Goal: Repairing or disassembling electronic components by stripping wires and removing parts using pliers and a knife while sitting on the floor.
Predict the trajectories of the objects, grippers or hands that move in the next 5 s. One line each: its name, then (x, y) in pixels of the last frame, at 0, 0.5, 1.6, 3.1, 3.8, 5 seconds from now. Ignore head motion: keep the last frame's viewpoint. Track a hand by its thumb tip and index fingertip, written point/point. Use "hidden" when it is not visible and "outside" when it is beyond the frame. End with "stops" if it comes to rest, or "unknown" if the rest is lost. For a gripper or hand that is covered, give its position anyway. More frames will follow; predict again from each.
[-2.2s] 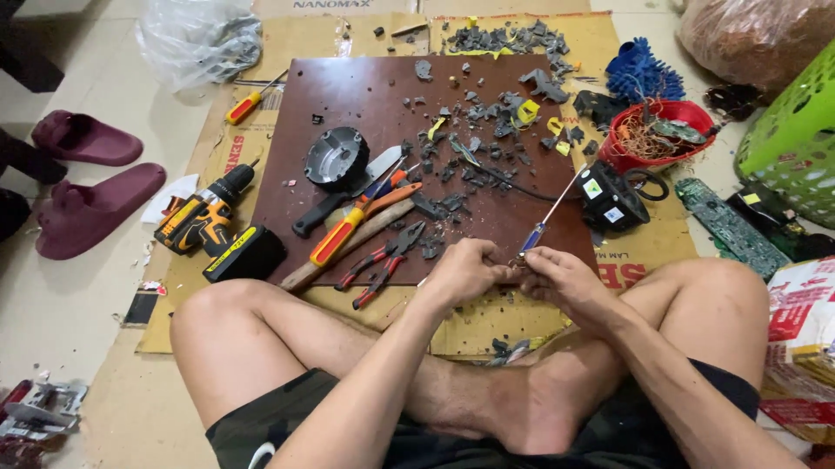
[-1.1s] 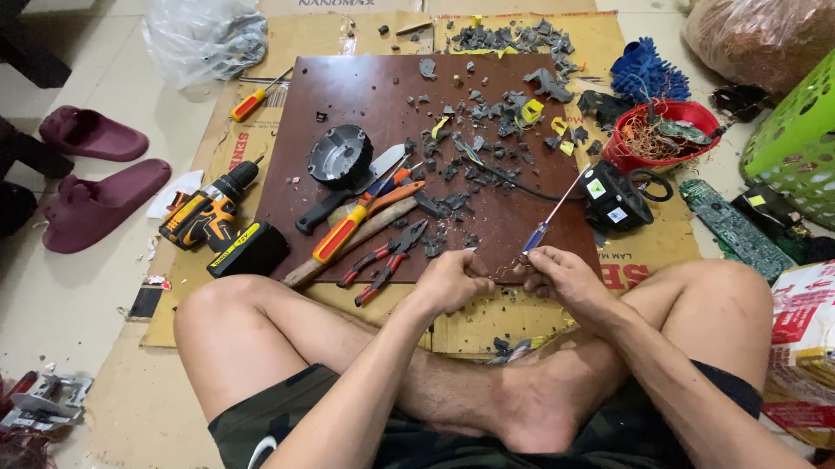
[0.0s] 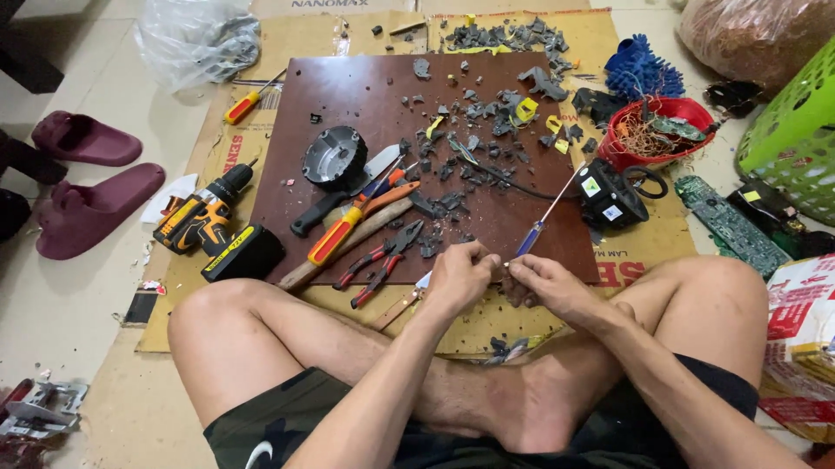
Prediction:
small copper wire coil component: (509, 272) (510, 277) (496, 268) (491, 283) stops
left hand: (499, 265)/(500, 273) (486, 256)/(482, 266) (471, 256)/(468, 270) (481, 280)/(483, 285) (455, 284)/(458, 290) (480, 278)/(478, 292)
right hand: (513, 265)/(504, 273) (513, 268)/(503, 276) (503, 259)/(492, 260) (497, 283)/(497, 289) (498, 289)/(494, 283) (498, 280)/(496, 285)

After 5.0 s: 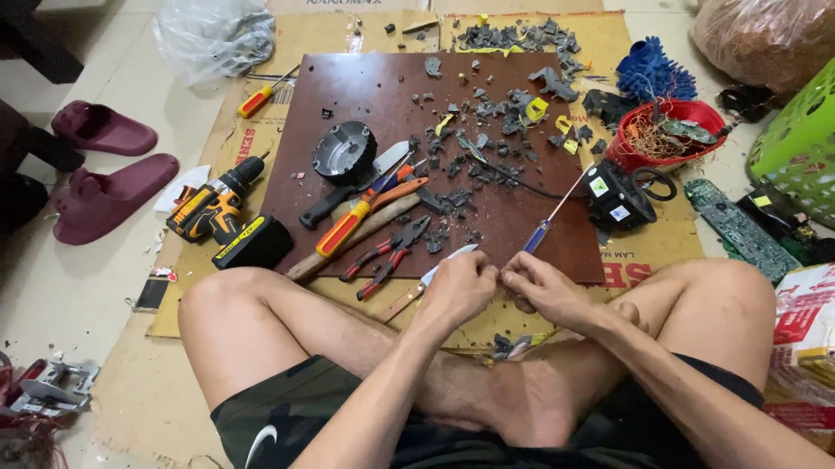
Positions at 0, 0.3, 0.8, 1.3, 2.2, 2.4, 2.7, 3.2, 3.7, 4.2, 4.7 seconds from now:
small copper wire coil component: (504, 278) (508, 278) (502, 273) (503, 277) (509, 279) (515, 281) (503, 284) (495, 292) (512, 271) (505, 272) (500, 279)
left hand: (489, 273)/(487, 287) (478, 273)/(480, 277) (493, 268)/(503, 265) (492, 281)/(501, 289) (476, 319)/(484, 320) (489, 300)/(500, 309) (460, 259)/(462, 255) (483, 286)/(486, 286) (497, 279)/(504, 277) (496, 269)/(502, 269) (462, 253)/(465, 255)
right hand: (507, 276)/(505, 281) (510, 268)/(506, 277) (504, 283)/(503, 291) (511, 277)/(507, 288) (509, 264)/(502, 276) (515, 268)/(508, 276) (502, 282)/(499, 295) (496, 293)/(498, 310) (521, 253)/(509, 258) (511, 270)/(504, 288) (502, 281)/(495, 285)

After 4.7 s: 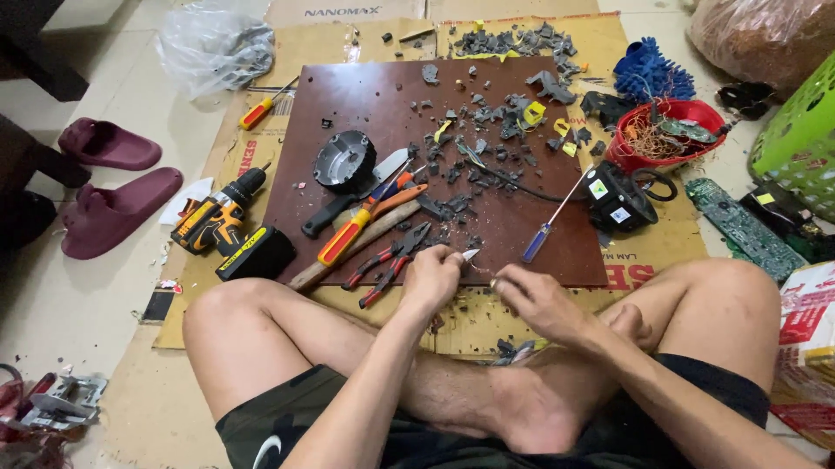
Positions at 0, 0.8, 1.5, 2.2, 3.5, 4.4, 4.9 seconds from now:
small copper wire coil component: (498, 285) (509, 280) (529, 267) (499, 281) (475, 266) (505, 293) (503, 283)
left hand: (460, 260)/(464, 262) (481, 255)/(490, 256) (472, 318)/(470, 328) (495, 290)/(504, 274) (473, 271)/(474, 261) (504, 300)/(503, 289) (495, 287)/(495, 285)
right hand: (501, 288)/(494, 292) (508, 283)/(510, 283) (531, 257)/(523, 272) (509, 286)/(501, 295) (535, 265)/(543, 262) (513, 277)/(511, 291) (517, 293)/(504, 269)

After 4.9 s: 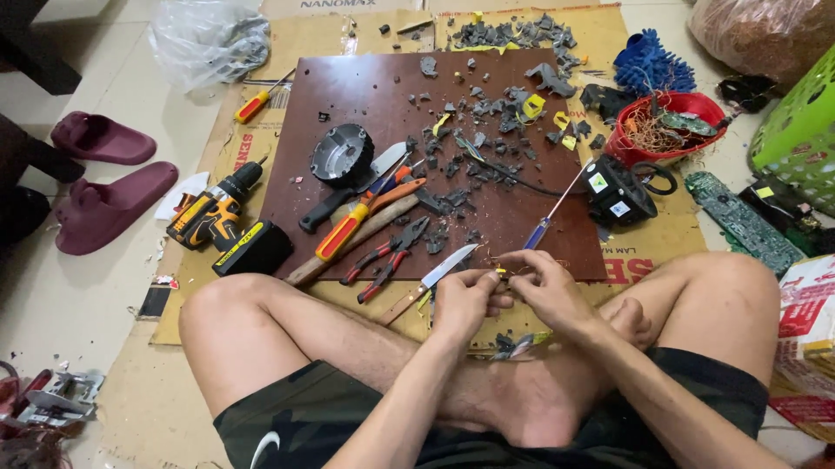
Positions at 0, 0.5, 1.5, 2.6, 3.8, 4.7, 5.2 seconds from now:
small copper wire coil component: (501, 275) (497, 277) (463, 291) (471, 295) (463, 296) (443, 288) (448, 290)
left hand: (493, 279)/(493, 277) (494, 278)/(495, 286) (466, 294)/(466, 297) (468, 295)/(468, 278) (462, 301)/(457, 290) (450, 299)/(446, 276) (449, 304)/(445, 282)
right hand: (515, 285)/(502, 261) (505, 280)/(499, 276) (552, 196)/(553, 197) (476, 281)/(476, 299) (502, 272)/(508, 287) (460, 298)/(447, 291) (469, 289)/(470, 284)

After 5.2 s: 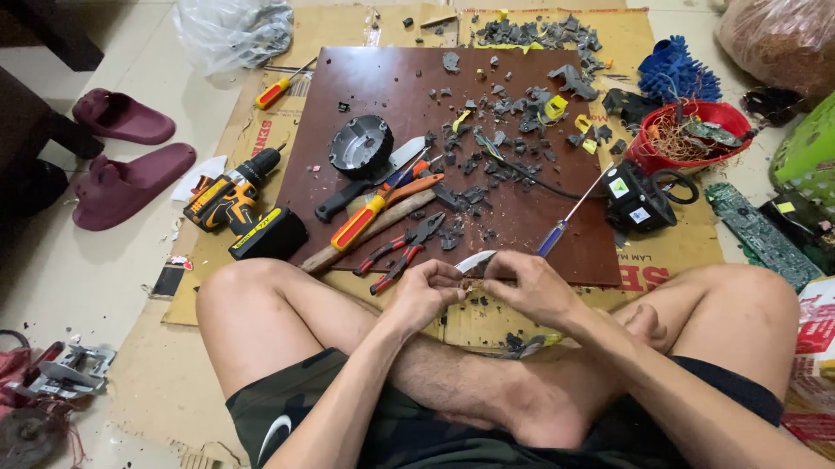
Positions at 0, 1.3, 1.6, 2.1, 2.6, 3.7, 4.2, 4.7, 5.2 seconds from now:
left hand: (466, 300)/(463, 278) (452, 276)/(447, 269) (469, 298)/(466, 288) (468, 288)/(468, 281) (465, 289)/(466, 277) (450, 272)/(446, 268) (455, 276)/(446, 270) (454, 266)/(447, 261) (462, 272)/(456, 266)
right hand: (488, 287)/(489, 281) (492, 297)/(499, 303) (502, 249)/(511, 258) (526, 264)/(529, 265) (477, 291)/(472, 290) (487, 304)/(499, 312) (490, 269)/(502, 280) (502, 270)/(503, 263) (477, 292)/(464, 276)

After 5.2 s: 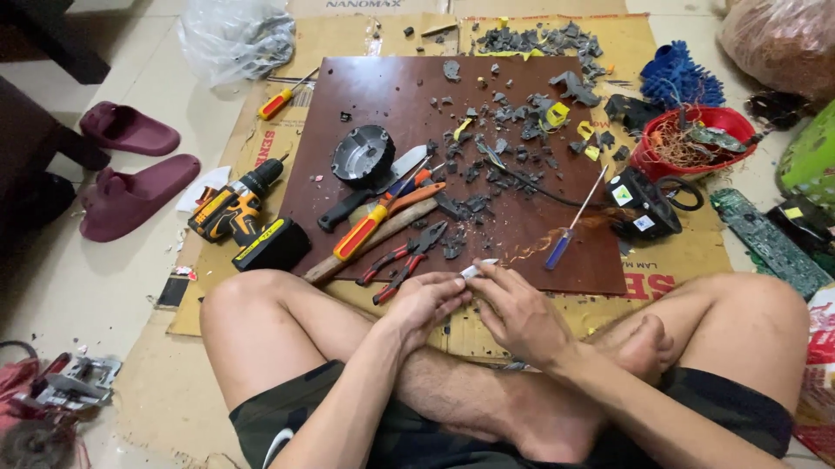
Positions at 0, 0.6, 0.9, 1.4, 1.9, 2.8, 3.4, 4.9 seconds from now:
small copper wire coil component: (468, 287) (472, 287) (484, 308) (481, 303) (474, 288) (471, 293) (483, 300) (465, 291)
left hand: (465, 280)/(459, 274) (467, 284)/(465, 277) (481, 310)/(477, 299) (478, 310)/(475, 297) (466, 286)/(462, 281) (459, 289)/(460, 284) (476, 300)/(479, 294) (461, 293)/(461, 275)
right hand: (480, 301)/(467, 284) (483, 273)/(478, 281) (483, 291)/(486, 297) (491, 300)/(488, 301) (488, 295)/(493, 298) (516, 282)/(518, 284) (502, 268)/(507, 271) (475, 299)/(476, 277)

